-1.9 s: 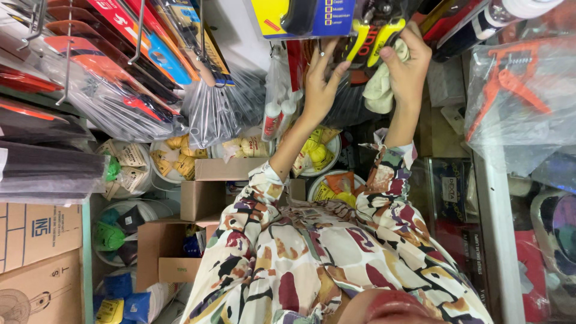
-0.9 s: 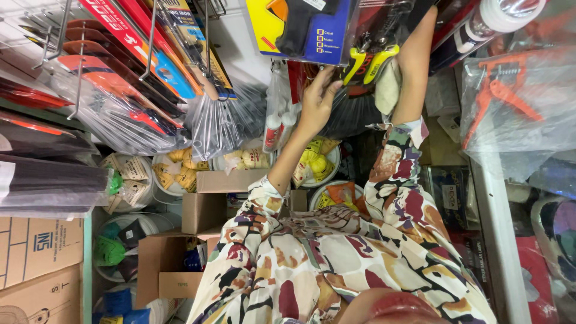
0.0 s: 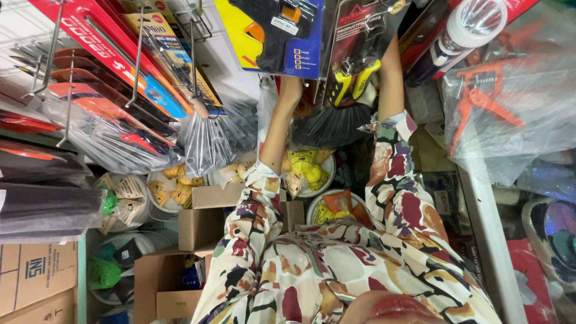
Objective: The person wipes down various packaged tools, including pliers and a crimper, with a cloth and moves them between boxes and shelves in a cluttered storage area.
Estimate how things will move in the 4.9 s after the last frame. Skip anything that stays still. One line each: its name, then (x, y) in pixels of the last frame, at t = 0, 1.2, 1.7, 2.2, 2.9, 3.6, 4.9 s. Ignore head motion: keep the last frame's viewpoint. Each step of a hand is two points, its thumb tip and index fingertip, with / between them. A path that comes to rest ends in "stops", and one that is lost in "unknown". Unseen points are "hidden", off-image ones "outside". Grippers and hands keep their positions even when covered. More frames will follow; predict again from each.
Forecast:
pale green wiping cloth: (369, 93) (356, 79) (351, 87) (352, 98) (319, 223) (278, 287) hidden
packaged yellow-handled pliers: (357, 54) (345, 54) (342, 58) (342, 60) hidden hidden hidden
left hand: (297, 57)/(307, 60) (305, 58)/(309, 57) (302, 74)/(296, 59) (295, 76)/(295, 59) (262, 235)/(269, 222) outside/(176, 309) (195, 282)/(199, 279)
right hand: (376, 22)/(378, 6) (366, 5)/outside (362, 17)/(361, 14) (372, 37)/(376, 17) (326, 196)/(322, 191) (276, 258)/(274, 255) (245, 255)/(244, 253)

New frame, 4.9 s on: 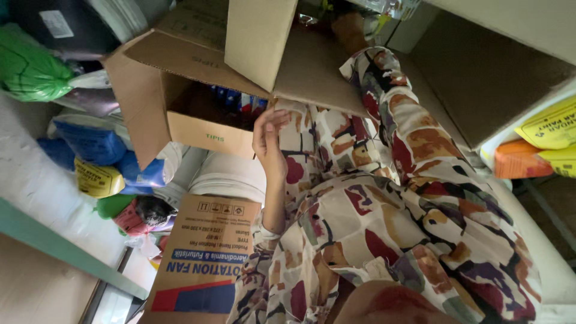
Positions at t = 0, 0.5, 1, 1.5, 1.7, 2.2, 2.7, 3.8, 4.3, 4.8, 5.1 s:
pale green wiping cloth: hidden (379, 41) (445, 164) outside outside hidden outside outside outside outside outside
red and white TRM pack of orange cord: (311, 20) (326, 25) (423, 106) outside outside hidden hidden hidden hidden outside outside
left hand: (269, 122)/(272, 108) (269, 126)/(274, 112) (350, 268)/(361, 229) outside outside outside unknown
right hand: (335, 15)/(334, 6) (348, 25)/(344, 10) (459, 134)/(488, 101) outside outside unknown

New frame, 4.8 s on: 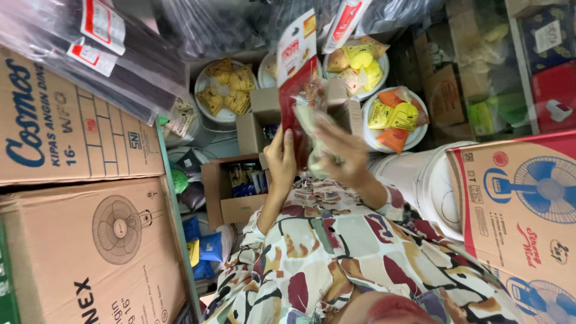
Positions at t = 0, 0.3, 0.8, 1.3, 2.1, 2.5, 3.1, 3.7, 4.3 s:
pale green wiping cloth: (313, 140) (306, 150) (378, 146) (439, 40) outside (459, 9) outside outside outside
red and white TRM pack of orange cord: (301, 90) (305, 85) (288, 63) (399, 19) outside outside outside outside outside
left hand: (289, 133)/(286, 120) (292, 129)/(295, 120) (284, 97)/(287, 85) (372, 39)/(378, 41) (399, 12)/(398, 15) (404, 6)/(402, 9) outside outside outside
right hand: (324, 149)/(320, 128) (313, 171)/(301, 157) (387, 136)/(382, 120) (451, 19)/outside outside outside outside outside outside

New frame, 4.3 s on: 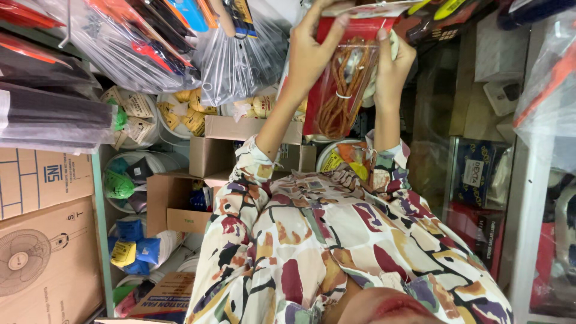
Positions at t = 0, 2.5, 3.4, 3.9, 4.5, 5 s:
pale green wiping cloth: (378, 67) (390, 80) (313, 223) (279, 185) (288, 180) (285, 180)
red and white TRM pack of orange cord: (347, 59) (354, 38) hidden hidden hidden hidden
left hand: (346, 13)/(339, 4) (316, 36)/(318, 25) (221, 201)/(229, 194) (203, 204)/(209, 198) (223, 188)/(228, 187) (227, 189)/(233, 187)
right hand: (383, 31)/(374, 46) (406, 53)/(412, 41) (320, 206)/(322, 197) (273, 183)/(278, 170) (268, 177)/(275, 175) (271, 178)/(273, 163)

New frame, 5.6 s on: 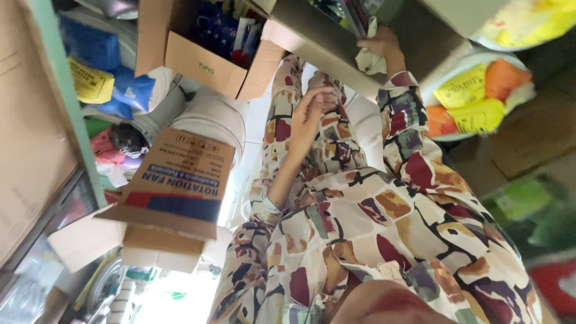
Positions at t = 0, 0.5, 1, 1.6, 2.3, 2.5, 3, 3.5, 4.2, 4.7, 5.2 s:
pale green wiping cloth: (370, 56) (420, 130) outside outside outside outside outside outside outside (398, 302) outside
blue pack with red utility knife: (358, 16) (389, 61) outside outside outside outside (431, 290) outside outside outside outside
left hand: (321, 95)/(332, 90) (333, 175)/(348, 147) (429, 251)/(478, 237) outside outside/(425, 312) outside (407, 316)/(453, 263) outside outside outside outside
right hand: (354, 44)/(374, 27) (398, 126)/(428, 68) outside outside outside outside outside outside outside (405, 303)/(395, 300) outside

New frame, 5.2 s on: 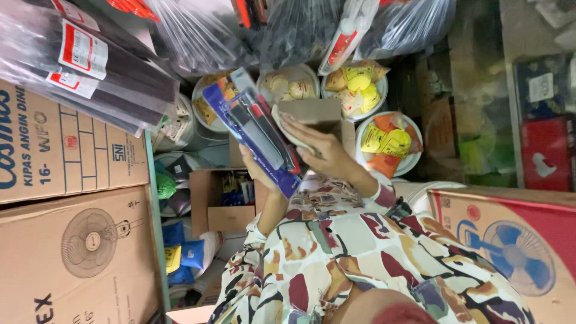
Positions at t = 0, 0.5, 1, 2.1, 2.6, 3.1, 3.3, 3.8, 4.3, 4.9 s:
pale green wiping cloth: (290, 131) (386, 116) (364, 110) outside outside outside outside (341, 39) (280, 103) (225, 81)
blue pack with red utility knife: (254, 131) (280, 94) (262, 65) outside outside outside outside outside outside outside
left hand: (239, 144)/(252, 117) (263, 109)/(277, 74) (240, 87)/(260, 32) outside unknown
right hand: (301, 148)/(287, 124) (388, 113)/(369, 104) (357, 102)/(337, 91) outside outside outside outside outside (280, 56)/(279, 50) (221, 31)/(220, 22)

